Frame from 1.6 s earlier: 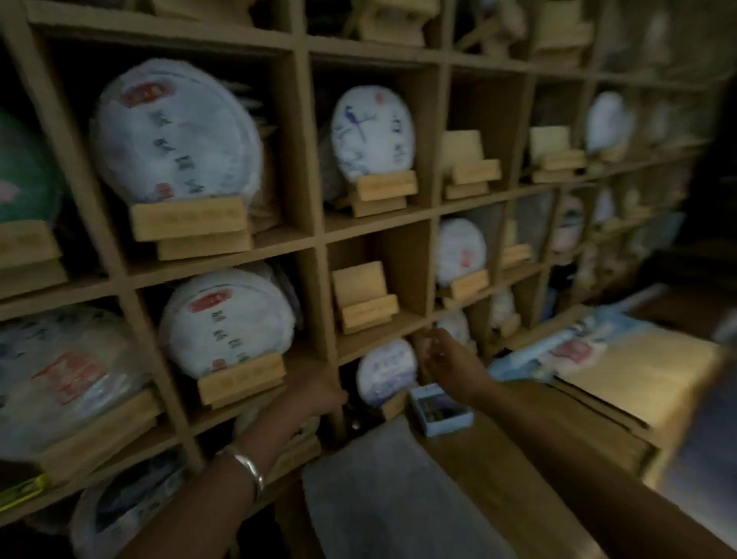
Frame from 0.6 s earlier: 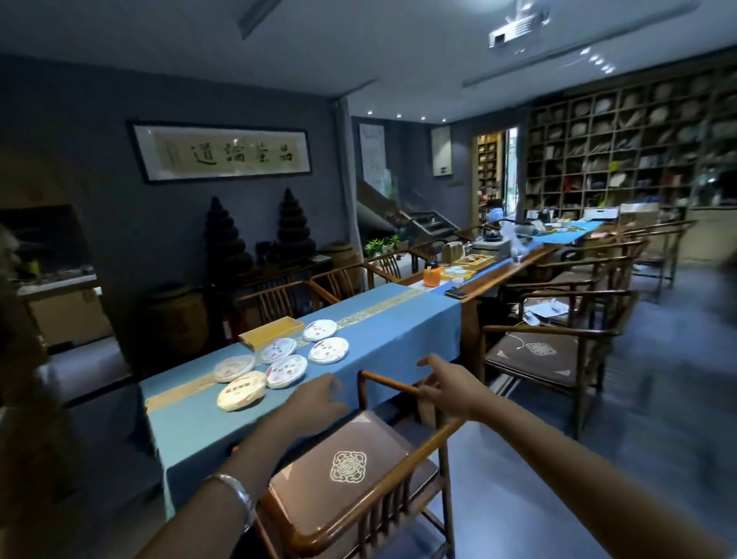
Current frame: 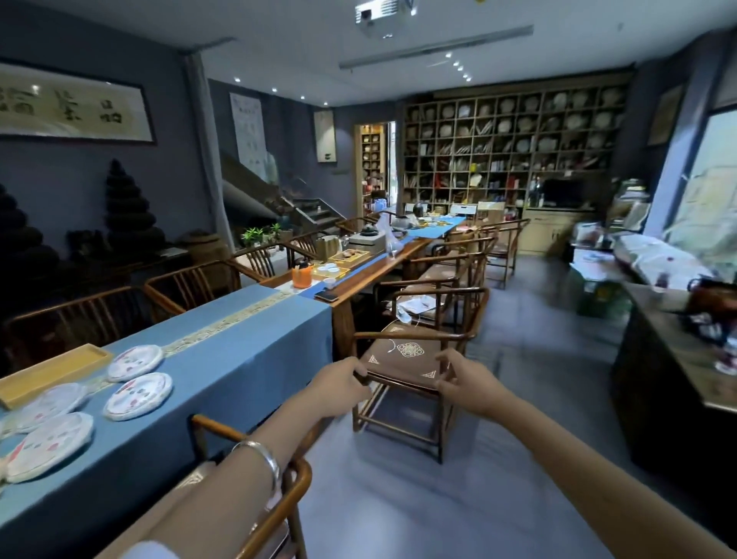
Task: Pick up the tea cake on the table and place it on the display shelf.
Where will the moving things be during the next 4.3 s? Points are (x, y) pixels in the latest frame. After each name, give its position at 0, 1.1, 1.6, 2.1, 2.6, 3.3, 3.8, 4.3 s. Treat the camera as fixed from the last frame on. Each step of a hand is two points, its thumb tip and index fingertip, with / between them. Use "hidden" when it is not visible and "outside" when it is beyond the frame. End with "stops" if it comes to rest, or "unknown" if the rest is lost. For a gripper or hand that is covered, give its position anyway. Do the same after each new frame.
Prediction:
white paper-wrapped tea cake with red label: (136, 362) (136, 362) (136, 362) (136, 362) (136, 362) (134, 358) (134, 359) (119, 336)
left hand: (372, 389)/(368, 376) (295, 263)/(290, 260) (213, 288)/(204, 288) (137, 311)/(125, 314) (105, 330)/(91, 336) (113, 364)/(101, 373) (119, 361)/(104, 371) (113, 329)/(93, 341)
right hand: (437, 384)/(437, 361) (328, 246)/(327, 241) (241, 269)/(234, 266) (173, 291)/(164, 289) (144, 308)/(138, 309) (142, 343)/(140, 344) (140, 343)/(139, 350) (118, 326)/(119, 330)

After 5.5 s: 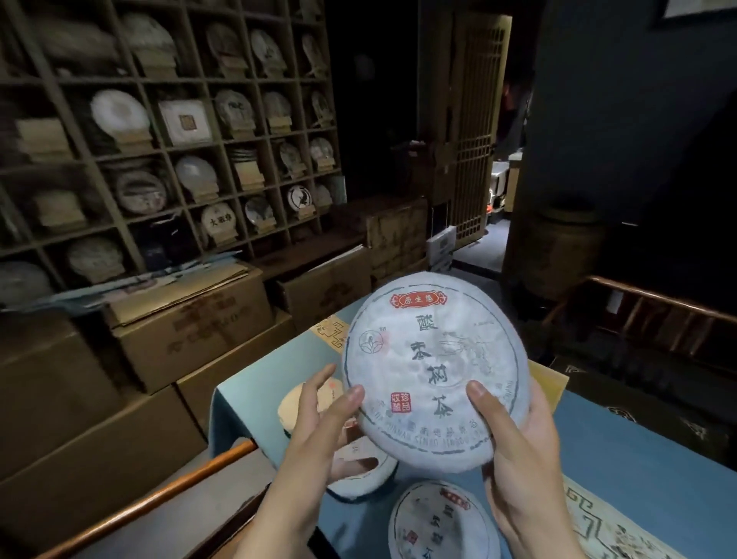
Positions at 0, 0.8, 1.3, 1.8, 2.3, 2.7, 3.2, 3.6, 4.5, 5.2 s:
white paper-wrapped tea cake with red label: (435, 371) hidden hidden hidden hidden hidden hidden outside outside outside

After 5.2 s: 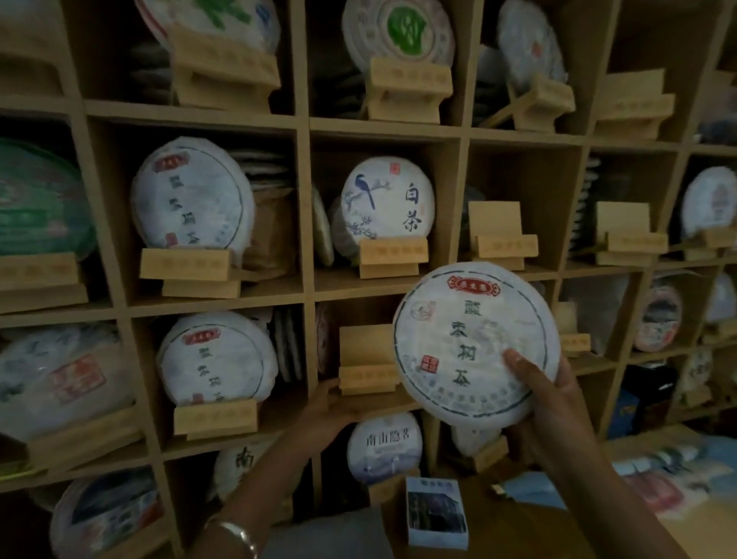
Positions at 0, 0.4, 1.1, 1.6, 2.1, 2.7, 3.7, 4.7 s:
white paper-wrapped tea cake with red label: (476, 345) (500, 344) (508, 352) (530, 316) (552, 351) (535, 351) (411, 359) (372, 343)
small wooden display stand: (368, 361) (369, 359) (376, 366) (480, 399) (520, 436) (524, 440) (410, 418) (379, 386)
left hand: (372, 418)/(348, 383) (377, 383)/(342, 359) (378, 388)/(358, 368) (465, 410)/(449, 361) (502, 441)/(485, 384) (510, 448)/(485, 385) (401, 415)/(383, 382) (370, 389)/(353, 366)
right hand: (508, 358)/(516, 323) (533, 357)/(546, 326) (539, 364)/(551, 338) (567, 331)/(576, 300) (593, 366)/(609, 333) (591, 339)/(582, 325) (446, 359)/(440, 356) (402, 341)/(398, 338)

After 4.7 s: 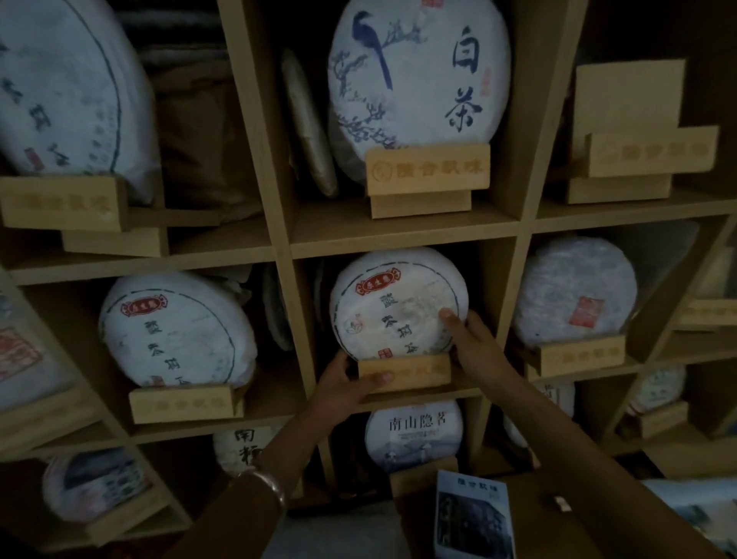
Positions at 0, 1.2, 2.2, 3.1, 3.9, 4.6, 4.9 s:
left hand: (391, 374)/(371, 340) (379, 442)/(376, 423) unknown
right hand: (442, 310)/(438, 302) (508, 490)/(510, 501) unknown

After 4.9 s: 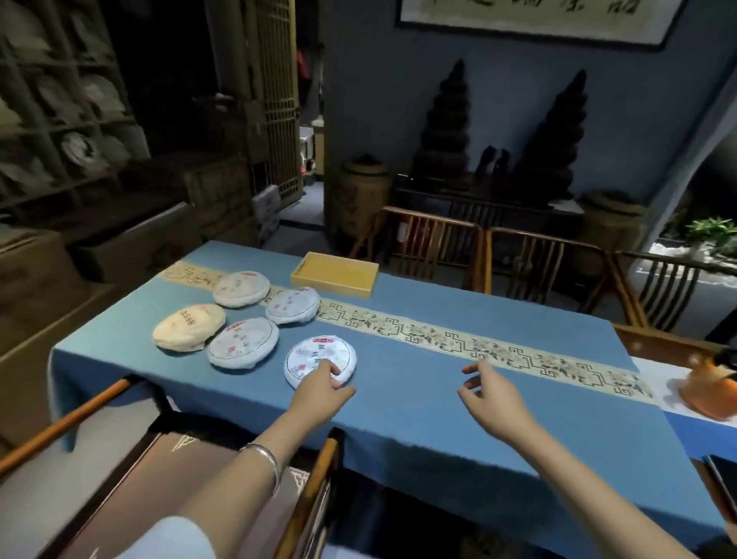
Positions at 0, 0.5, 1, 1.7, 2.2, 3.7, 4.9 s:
white paper-wrapped tea cake with red label: (320, 361) (320, 361) (323, 363) (313, 341) (225, 352) hidden hidden
left hand: (352, 386)/(337, 374) (277, 411)/(263, 406) (296, 359)/(277, 369) (294, 335)/(279, 343) (199, 355)/(176, 366) unknown
right hand: (461, 387)/(463, 373) (355, 364)/(357, 356) (338, 345)/(350, 339) (325, 325)/(320, 326) (259, 326)/(254, 327) unknown

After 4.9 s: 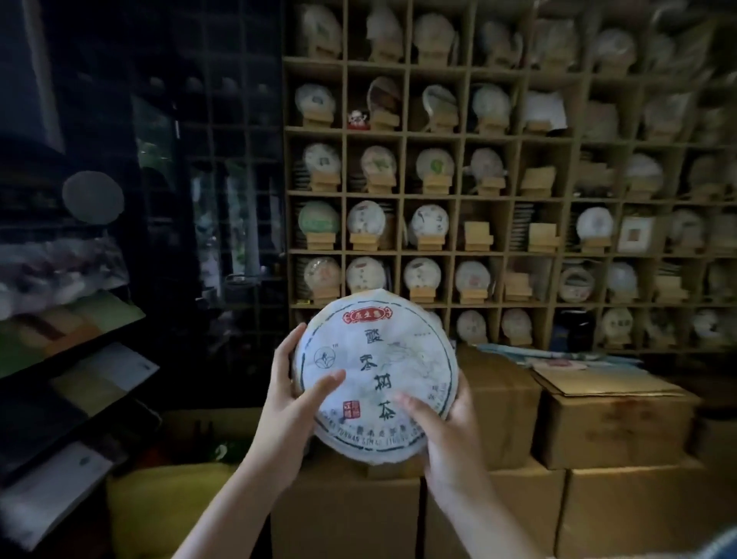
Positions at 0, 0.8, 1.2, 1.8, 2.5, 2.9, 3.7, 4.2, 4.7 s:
white paper-wrapped tea cake with red label: (375, 376) (420, 313) (489, 280) (497, 249) (500, 239) (517, 231) (521, 229) (522, 208) (518, 215)
small wooden display stand: (478, 235) (478, 235) (478, 235) (478, 235) (478, 235) (476, 235) (477, 237) (497, 232) (511, 239)
left hand: (342, 374)/(305, 325) (411, 315)/(388, 286) (472, 279)/(444, 257) (496, 260)/(474, 239) (495, 245)/(480, 231) (475, 235)/(456, 229) (477, 241)/(465, 235) (494, 236)/(487, 229) (509, 237)/(499, 231)
right hand: (389, 399)/(424, 352) (426, 326)/(468, 288) (497, 287)/(517, 269) (505, 253)/(524, 243) (505, 244)/(515, 234) (523, 236)/(531, 225) (526, 235)/(536, 224) (527, 215)/(538, 203) (525, 219)/(535, 208)

